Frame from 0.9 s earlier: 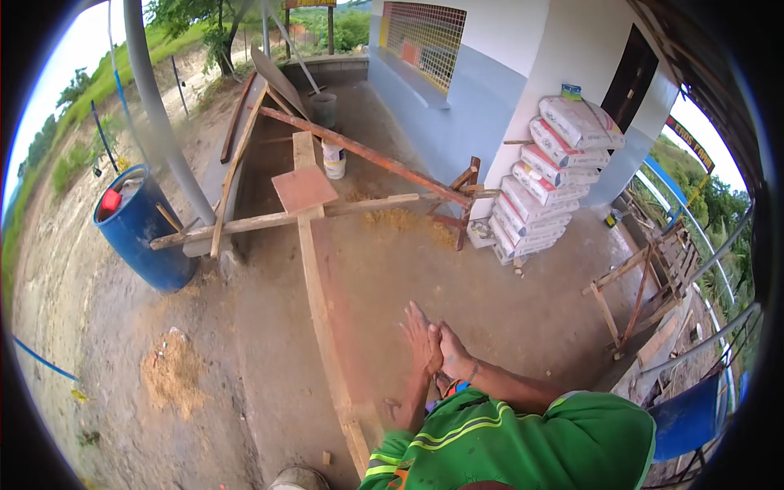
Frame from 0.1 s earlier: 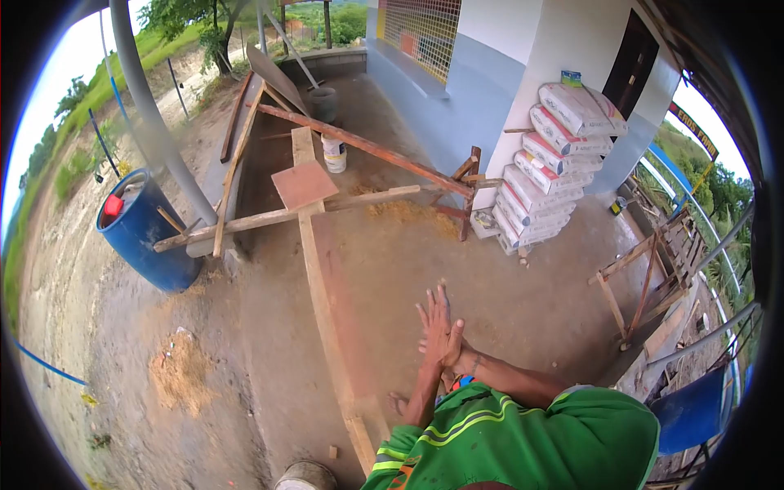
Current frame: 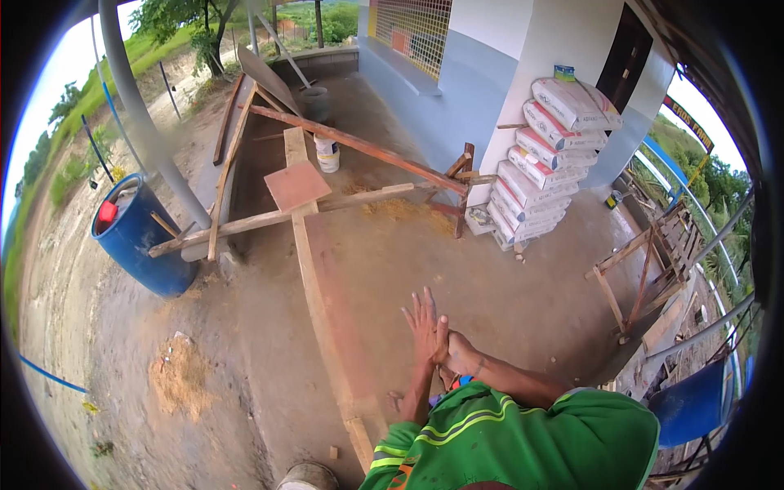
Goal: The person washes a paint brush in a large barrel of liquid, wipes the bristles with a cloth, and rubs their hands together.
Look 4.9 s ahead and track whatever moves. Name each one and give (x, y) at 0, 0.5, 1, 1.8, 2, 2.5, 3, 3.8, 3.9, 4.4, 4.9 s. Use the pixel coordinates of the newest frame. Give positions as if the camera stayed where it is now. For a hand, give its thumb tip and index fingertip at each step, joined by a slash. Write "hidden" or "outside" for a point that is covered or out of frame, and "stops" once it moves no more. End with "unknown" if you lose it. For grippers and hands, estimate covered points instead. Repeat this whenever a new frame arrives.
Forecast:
left hand: (446, 316)/(424, 291) (521, 302)/(503, 272) (529, 290)/(518, 288) (587, 302)/(584, 289) (546, 296)/(539, 289) (578, 277)/(577, 278) (567, 281)/(566, 286) (543, 289)/(538, 290) (519, 292)/(515, 292) (440, 357)/(428, 352) (518, 256)/(514, 263)
right hand: (438, 325)/(422, 330) (494, 298)/(472, 293) (550, 281)/(544, 268) (592, 292)/(576, 281) (591, 288)/(571, 285) (601, 267)/(583, 258) (580, 275)/(572, 265) (591, 291)/(581, 288) (593, 302)/(584, 299) (536, 414)/(536, 411) (574, 330)/(574, 331)

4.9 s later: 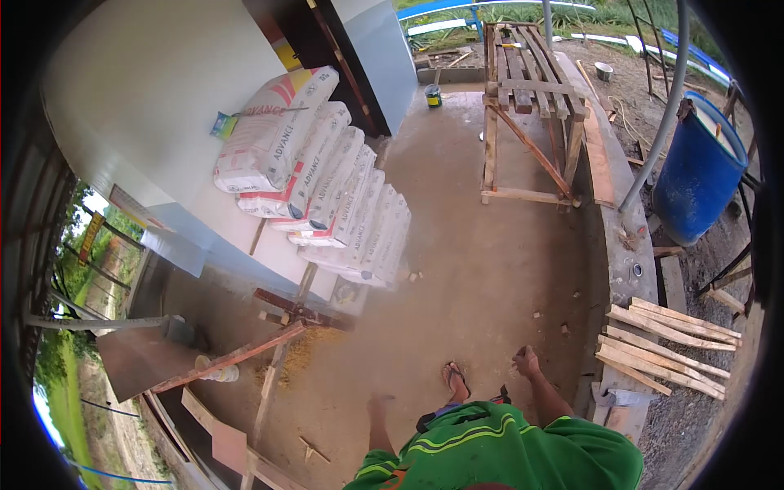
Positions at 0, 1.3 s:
left hand: (380, 392)/(386, 393) (418, 294)/(418, 295)
right hand: (515, 356)/(516, 354) (522, 206)/(523, 206)

